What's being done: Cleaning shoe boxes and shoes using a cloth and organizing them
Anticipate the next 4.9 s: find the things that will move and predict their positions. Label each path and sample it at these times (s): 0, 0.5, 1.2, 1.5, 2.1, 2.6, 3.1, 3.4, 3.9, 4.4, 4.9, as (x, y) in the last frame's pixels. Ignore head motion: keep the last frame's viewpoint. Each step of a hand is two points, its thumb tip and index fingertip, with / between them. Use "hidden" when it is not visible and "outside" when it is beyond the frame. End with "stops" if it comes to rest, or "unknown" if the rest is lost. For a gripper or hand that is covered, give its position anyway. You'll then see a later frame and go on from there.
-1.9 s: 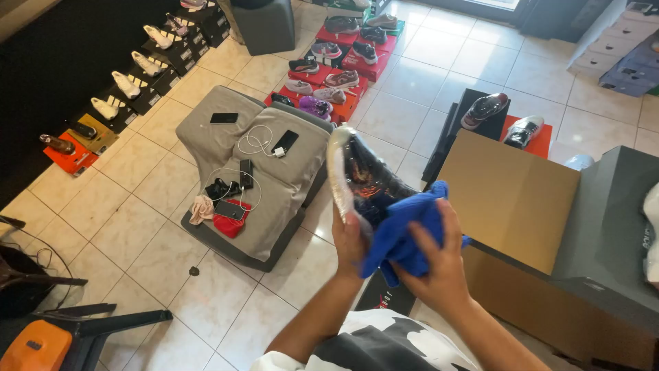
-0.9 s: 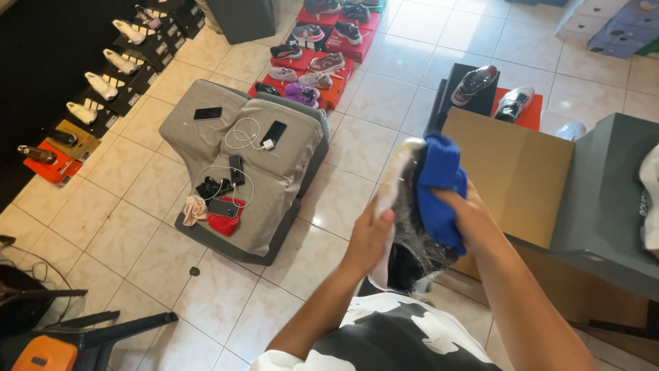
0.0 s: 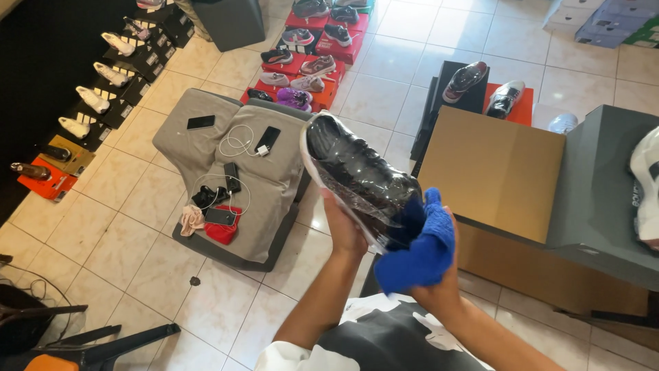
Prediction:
plastic-wrapped black sneaker with white sole: (360, 180) (386, 207) (409, 198) (399, 212) (389, 225) (392, 227) (393, 198) (433, 182) (404, 215) (404, 228) (400, 156)
blue cloth: (420, 245) (438, 206) (447, 222) (411, 240) (424, 200) (442, 162) (441, 224) (475, 201) (462, 161) (452, 169) (413, 228)
left hand: (322, 193)/(342, 173) (380, 210)/(371, 189) (373, 190)/(387, 162) (379, 233)/(391, 195) (404, 252)/(394, 200) (394, 258)/(390, 209) (353, 223)/(365, 168) (390, 218)/(377, 158) (380, 222)/(382, 193) (371, 221)/(404, 215) (394, 207)/(356, 170)
right hand: (394, 280)/(448, 219) (439, 208)/(439, 192) (419, 231)/(431, 214) (397, 260)/(435, 208) (408, 242)/(438, 167) (433, 173)/(448, 153) (418, 232)/(427, 210) (417, 233)/(452, 197) (454, 186)/(466, 156) (442, 193)/(465, 158) (378, 274)/(394, 235)

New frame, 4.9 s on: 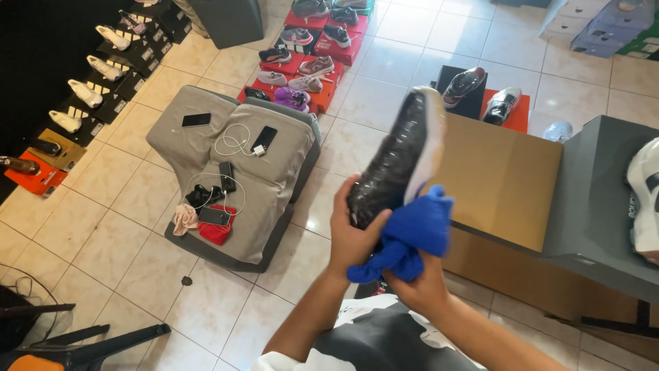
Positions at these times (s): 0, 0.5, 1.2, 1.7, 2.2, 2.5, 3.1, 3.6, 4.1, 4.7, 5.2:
plastic-wrapped black sneaker with white sole: (402, 163) (407, 186) (431, 218) (380, 196) (402, 235) (418, 218) (397, 233) (387, 186) (456, 166) (461, 144) (453, 159)
blue cloth: (412, 235) (444, 171) (476, 206) (420, 242) (425, 173) (464, 201) (443, 240) (402, 256) (458, 240) (479, 262) (416, 282)
left hand: (394, 215)/(357, 176) (411, 239)/(388, 200) (396, 222)/(416, 216) (372, 219)/(364, 189) (376, 236)/(373, 201) (382, 226)/(385, 199) (355, 251)/(368, 211) (357, 217)/(352, 186) (458, 204)/(442, 165) (480, 170)/(458, 142) (359, 284)/(352, 280)
right hand: (375, 281)/(393, 242) (430, 220)/(448, 149) (424, 245)/(462, 196) (405, 292)/(411, 231) (430, 171)/(439, 149) (428, 198)/(436, 177) (408, 263)/(424, 222) (416, 222)/(422, 205) (455, 241)/(463, 232) (485, 262)/(480, 253) (419, 300)/(420, 288)

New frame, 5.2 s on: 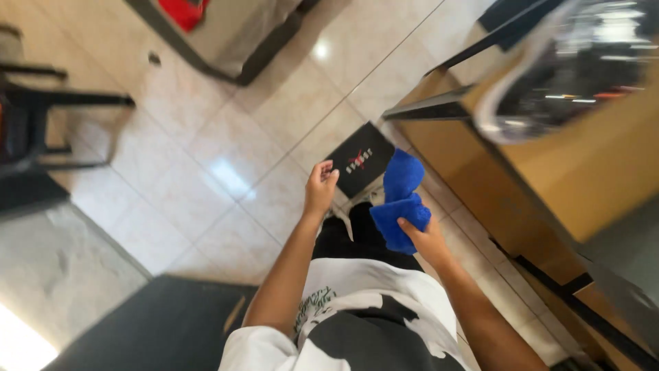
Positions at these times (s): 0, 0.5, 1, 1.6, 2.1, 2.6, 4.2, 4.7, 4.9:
plastic-wrapped black sneaker with white sole: (571, 72) (571, 72) (571, 72) (571, 72) (571, 72) (571, 72) (571, 72) (571, 72) (602, 69)
blue cloth: (402, 201) (368, 158) (370, 162) (363, 207) outside outside hidden hidden hidden
black Jordan shoe box: (359, 161) (359, 161) (353, 178) (317, 212) (413, 259) outside outside outside outside
left hand: (338, 170)/(332, 161) (321, 195)/(315, 196) (319, 192)/(315, 187) (258, 238)/(262, 231) outside/(271, 314) outside/(572, 369) outside/(622, 278) (497, 138)/(501, 126) (603, 90)/(595, 30)
right hand: (394, 222)/(402, 208) (369, 162)/(375, 155) (368, 162)/(370, 160) (363, 218)/(375, 186) outside outside unknown

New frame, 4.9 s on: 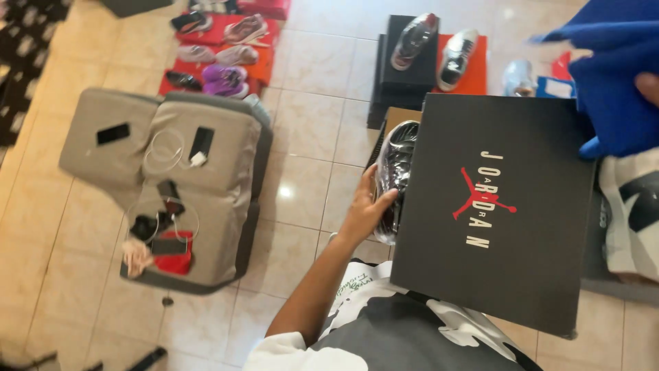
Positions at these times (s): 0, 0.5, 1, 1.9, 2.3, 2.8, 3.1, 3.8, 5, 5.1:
plastic-wrapped black sneaker with white sole: (396, 175) (381, 174) (374, 174) (385, 150) (387, 145) (490, 164) (573, 207) (577, 223) stops
blue cloth: hidden (547, 243) (517, 221) (405, 232) (417, 218) (575, 295) (644, 362) (582, 325) (416, 147) (476, 121)
black Jordan shoe box: (490, 206) (490, 206) (490, 206) (490, 206) (490, 206) (490, 206) (490, 206) (466, 187) (416, 199) (419, 193)
left hand: (396, 192)/(377, 165) (379, 186)/(377, 166) (355, 183)/(358, 165) (388, 166)/(376, 138) (382, 169)/(372, 134) (509, 209)/(482, 153) (601, 256)/(569, 204) (456, 193)/(447, 164) (375, 166)/(373, 138) (376, 159)/(371, 128)

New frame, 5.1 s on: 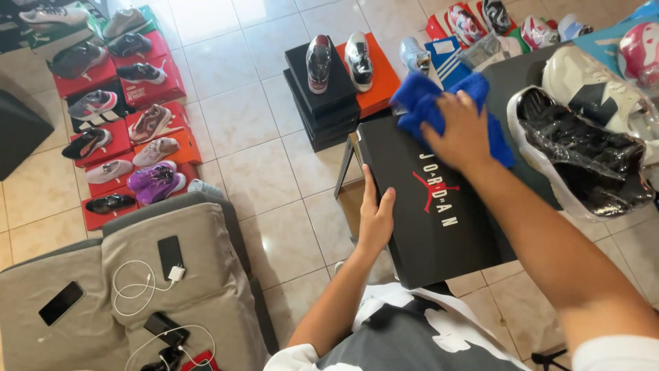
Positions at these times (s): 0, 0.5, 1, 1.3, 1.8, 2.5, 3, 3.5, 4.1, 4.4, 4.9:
blue cloth: (448, 113) (390, 106) (443, 170) (423, 172) (431, 226) (455, 126) (522, 241) (440, 304) (400, 246) (372, 238) (375, 252)
black Jordan shoe box: (438, 196) (436, 194) (435, 196) (437, 193) (439, 181) (430, 190) (433, 193) (437, 195) (452, 196) (435, 196) (440, 200)
left hand: (394, 189)/(367, 163) (391, 192)/(364, 167) (391, 193)/(368, 167) (385, 190)/(365, 165) (384, 190)/(365, 164) (385, 188)/(367, 164) (386, 192)/(365, 166) (384, 193)/(372, 169) (387, 253)/(372, 230) (383, 233)/(370, 213) (383, 257)/(383, 238)
right hand: (423, 127)/(436, 99) (388, 105)/(401, 101) (427, 186)/(435, 150) (398, 200)/(410, 160) (400, 257)/(415, 208) (435, 112)/(458, 102) (507, 241)/(526, 236) (450, 296)/(434, 285) (441, 275)/(426, 255) (442, 232)/(451, 194) (443, 234)/(457, 194)

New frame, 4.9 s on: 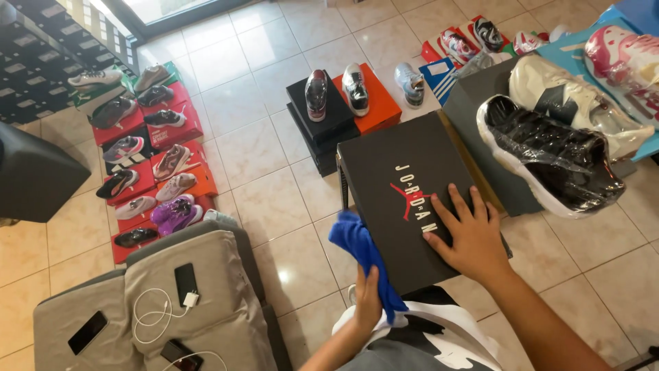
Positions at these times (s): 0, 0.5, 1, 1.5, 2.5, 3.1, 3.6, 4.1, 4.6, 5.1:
plastic-wrapped black sneaker with white sole: (549, 157) (549, 157) (549, 157) (549, 157) (549, 157) (549, 157) (549, 157) (549, 157) (538, 150) (535, 148)
blue cloth: (364, 258) (363, 260) (473, 188) (566, 160) (522, 114) (535, 176) (434, 143) (310, 200) (356, 194) (373, 183)
black Jordan shoe box: (417, 201) (423, 194) (469, 185) (482, 173) (482, 180) (467, 167) (468, 184) (411, 193) (414, 190) (430, 177)
left hand: (372, 262)/(373, 244) (365, 264)/(367, 248) (501, 203)/(492, 187) (587, 193)/(572, 169) (540, 146)/(524, 123) (525, 210)/(545, 186) (424, 154)/(424, 151) (331, 206)/(315, 182) (366, 230)/(358, 205) (386, 219)/(378, 194)
right hand: (426, 234)/(436, 195) (428, 232)/(439, 193) (528, 269)/(580, 202) (577, 238)/(615, 195) (600, 226)/(631, 178) (586, 228)/(616, 180) (536, 252)/(559, 209) (424, 286)/(405, 256) (537, 180)/(611, 152) (542, 177)/(591, 160)

